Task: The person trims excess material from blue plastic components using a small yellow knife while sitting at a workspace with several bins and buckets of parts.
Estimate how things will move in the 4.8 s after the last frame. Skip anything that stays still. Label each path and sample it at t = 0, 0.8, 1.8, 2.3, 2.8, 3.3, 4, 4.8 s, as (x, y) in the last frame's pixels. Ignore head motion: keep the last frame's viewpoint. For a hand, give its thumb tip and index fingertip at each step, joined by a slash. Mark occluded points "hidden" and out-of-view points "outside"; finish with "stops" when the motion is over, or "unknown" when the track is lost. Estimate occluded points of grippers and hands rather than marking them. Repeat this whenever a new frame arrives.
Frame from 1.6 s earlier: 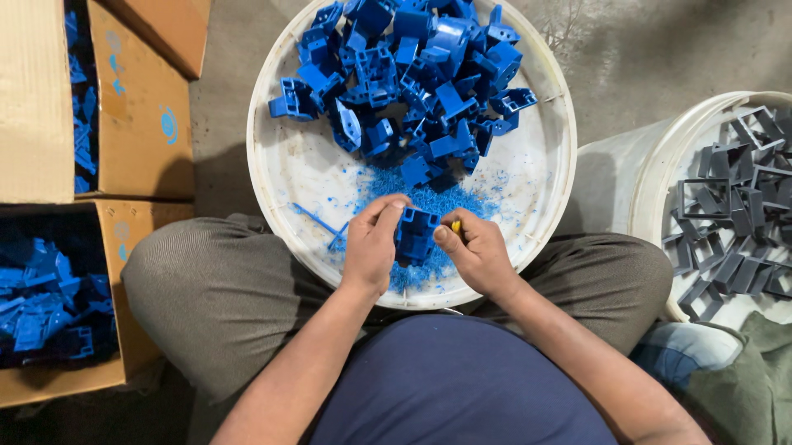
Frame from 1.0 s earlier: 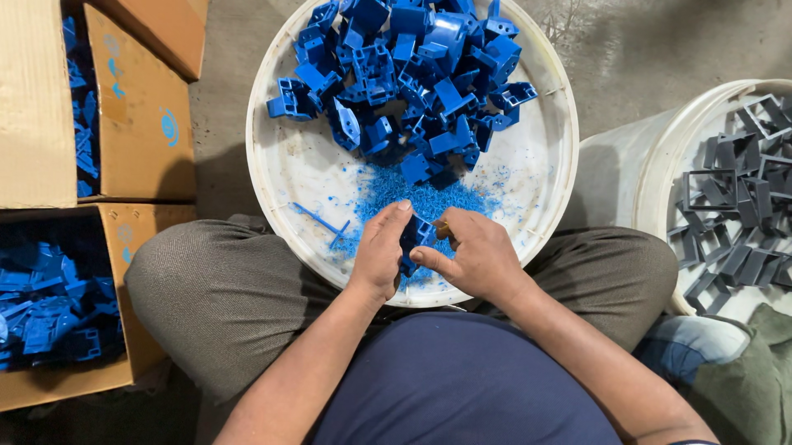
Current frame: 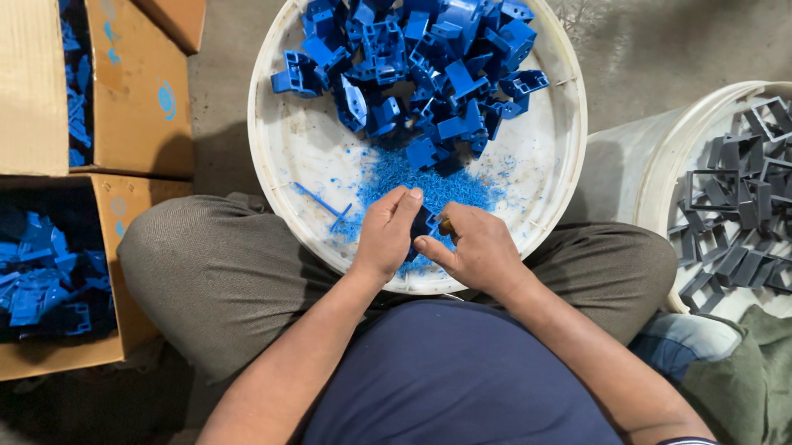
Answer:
blue plastic housing part: (421, 230) (424, 219) (411, 213) (411, 216) (410, 212) (416, 225) stops
left hand: (415, 191)/(411, 219) (412, 192)/(411, 216) (419, 203)/(411, 200) (422, 211)/(413, 204) (417, 193)/(420, 195) (422, 191)/(422, 210) stops
right hand: (415, 245)/(445, 231) (414, 241)/(447, 220) (422, 237)/(450, 229) (418, 237)/(452, 236) (421, 237)/(452, 224) (411, 272)/(448, 225) (408, 267)/(441, 230) (408, 262)/(443, 229)

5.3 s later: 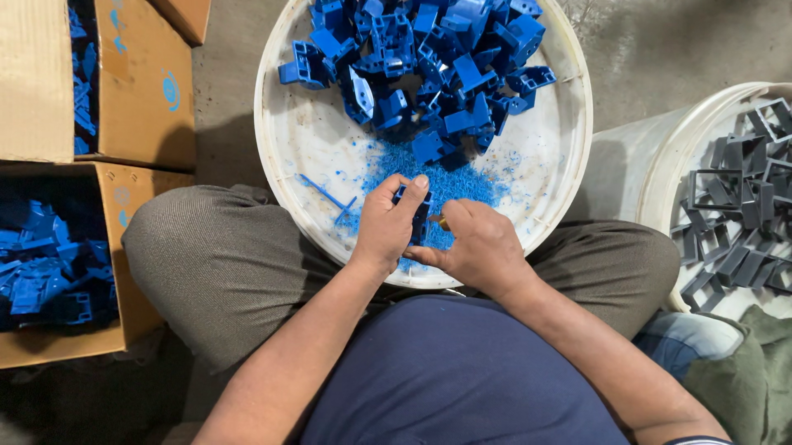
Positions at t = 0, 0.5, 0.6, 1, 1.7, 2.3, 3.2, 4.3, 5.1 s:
small yellow knife: (443, 222) (441, 234) (440, 235) (445, 218) (447, 223) (447, 218) (447, 215) (450, 227) (471, 223)
left hand: (421, 181)/(421, 200) (410, 177)/(413, 195) (405, 174)/(409, 193) (387, 178)/(395, 186) (400, 179)/(399, 178) (412, 180)/(401, 185) (418, 175)/(404, 184) (431, 189)/(419, 195) (420, 173)/(417, 185)
right hand: (407, 255)/(448, 228) (406, 253)/(448, 240) (408, 251)/(450, 247) (415, 236)/(448, 234) (418, 233)/(444, 234) (414, 240)/(450, 227) (413, 237)/(443, 218) (411, 252)/(453, 231) (436, 245)/(452, 205)

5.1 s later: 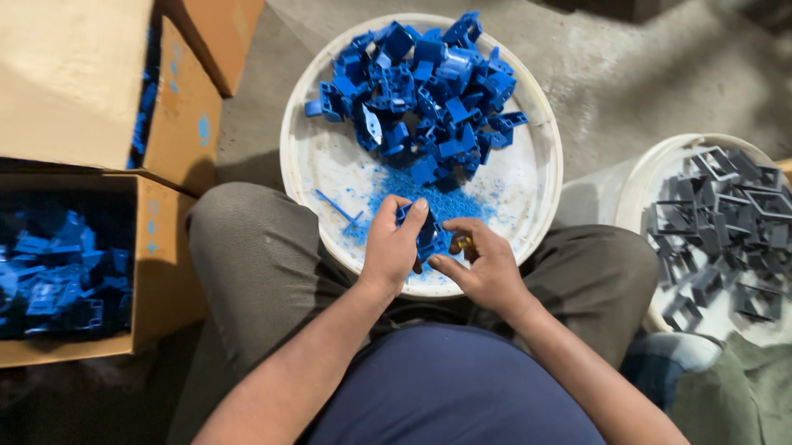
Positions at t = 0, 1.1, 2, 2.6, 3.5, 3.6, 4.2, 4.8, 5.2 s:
blue plastic housing part: (423, 235) (380, 207) (392, 215) (391, 209) (397, 212) (399, 211) (397, 203) (390, 210) (394, 213)
small yellow knife: (463, 244) (425, 221) (407, 236) (416, 219) (416, 230) (419, 227) (421, 223) (414, 225) (406, 239)
left hand: (420, 200)/(416, 213) (369, 185)/(372, 194) (385, 196)/(379, 202) (382, 192)/(379, 200) (388, 196)/(384, 199) (388, 196)/(385, 199) (395, 189)/(390, 183) (383, 193)/(381, 200) (385, 196)/(382, 201)
right hand: (434, 263)/(447, 230) (428, 230)/(410, 217) (414, 242)/(405, 241) (420, 229)/(425, 232) (421, 238)/(435, 247) (423, 236)/(436, 246) (426, 234)/(425, 237) (425, 238)/(421, 229) (416, 250)/(407, 244)

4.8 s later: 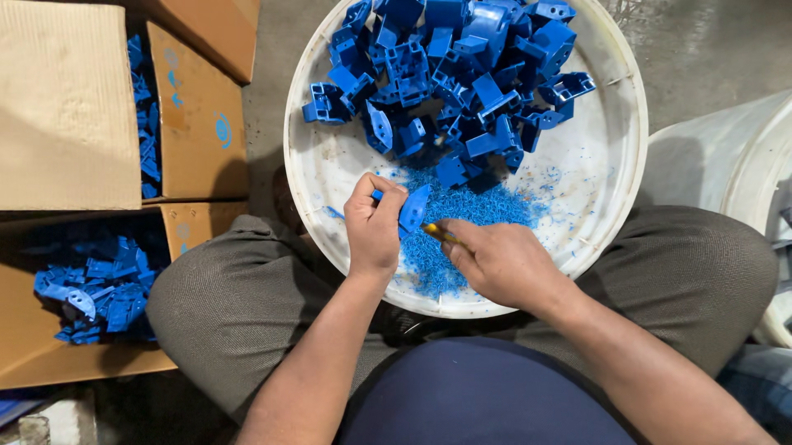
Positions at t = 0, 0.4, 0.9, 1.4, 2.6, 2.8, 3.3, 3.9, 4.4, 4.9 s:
blue plastic housing part: (410, 210) (412, 215) (411, 219) (412, 220) (461, 232) (437, 203) (442, 233) (449, 210) (447, 226) (442, 226)
small yellow knife: (436, 230) (428, 246) (429, 239) (431, 248) (490, 201) (504, 200) (466, 249) (471, 209) (467, 240) (460, 238)
left hand: (400, 191)/(397, 200) (400, 196)/(397, 204) (402, 201)/(398, 209) (404, 201)/(398, 206) (480, 268)/(469, 222) (457, 238)/(451, 191) (469, 279)/(468, 227) (482, 240)/(459, 207) (476, 270)/(461, 221) (486, 250)/(453, 217)
right hand: (448, 247)/(445, 233) (438, 261)/(431, 250) (444, 260)/(435, 246) (447, 262)/(441, 248) (480, 219)/(488, 226) (500, 219)/(490, 202) (470, 259)/(478, 247) (483, 215)/(482, 196) (486, 252)/(486, 240) (470, 252)/(471, 236)

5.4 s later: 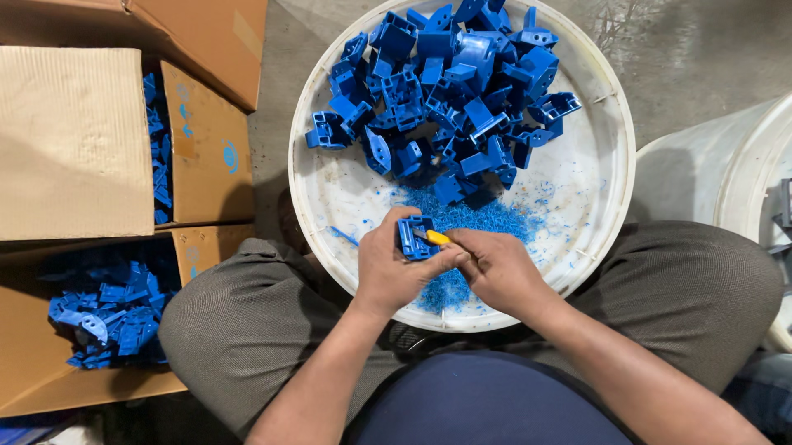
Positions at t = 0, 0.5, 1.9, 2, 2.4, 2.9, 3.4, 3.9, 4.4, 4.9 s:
blue plastic housing part: (417, 237) (413, 243) (412, 240) (414, 241) (418, 243) (421, 248) (422, 248) (421, 248) (421, 243) (427, 250)
small yellow knife: (437, 237) (445, 252) (441, 246) (442, 243) (452, 241) (448, 244) stops
left hand: (462, 257)/(426, 223) (451, 277)/(429, 230) (454, 259)/(428, 230) (455, 259)/(427, 230) (436, 252)/(420, 218) (438, 256)/(428, 222) (437, 256)/(427, 222) (440, 259)/(429, 225) (461, 257)/(429, 226) (465, 263)/(427, 221)
right hand: (448, 253)/(446, 239) (452, 258)/(455, 253) (453, 259)/(454, 247) (453, 255)/(452, 239) (459, 246)/(463, 245) (455, 247)/(460, 248) (455, 248)/(462, 249) (453, 255)/(448, 240) (462, 255)/(446, 227) (456, 246)/(458, 252)

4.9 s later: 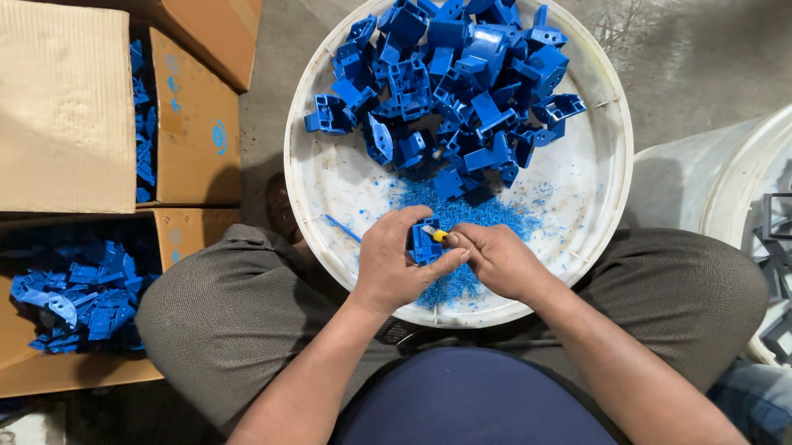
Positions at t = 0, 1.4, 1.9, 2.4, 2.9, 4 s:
left hand: (463, 255)/(426, 211) (456, 253)/(435, 220) (457, 251)/(436, 216) (458, 249)/(434, 217) (457, 248)/(435, 220) (443, 261)/(436, 224)
right hand: (452, 239)/(454, 245) (453, 239)/(454, 225) (455, 243)/(453, 223) (458, 244)/(455, 224) (460, 240)/(454, 222) (449, 250)/(452, 255)

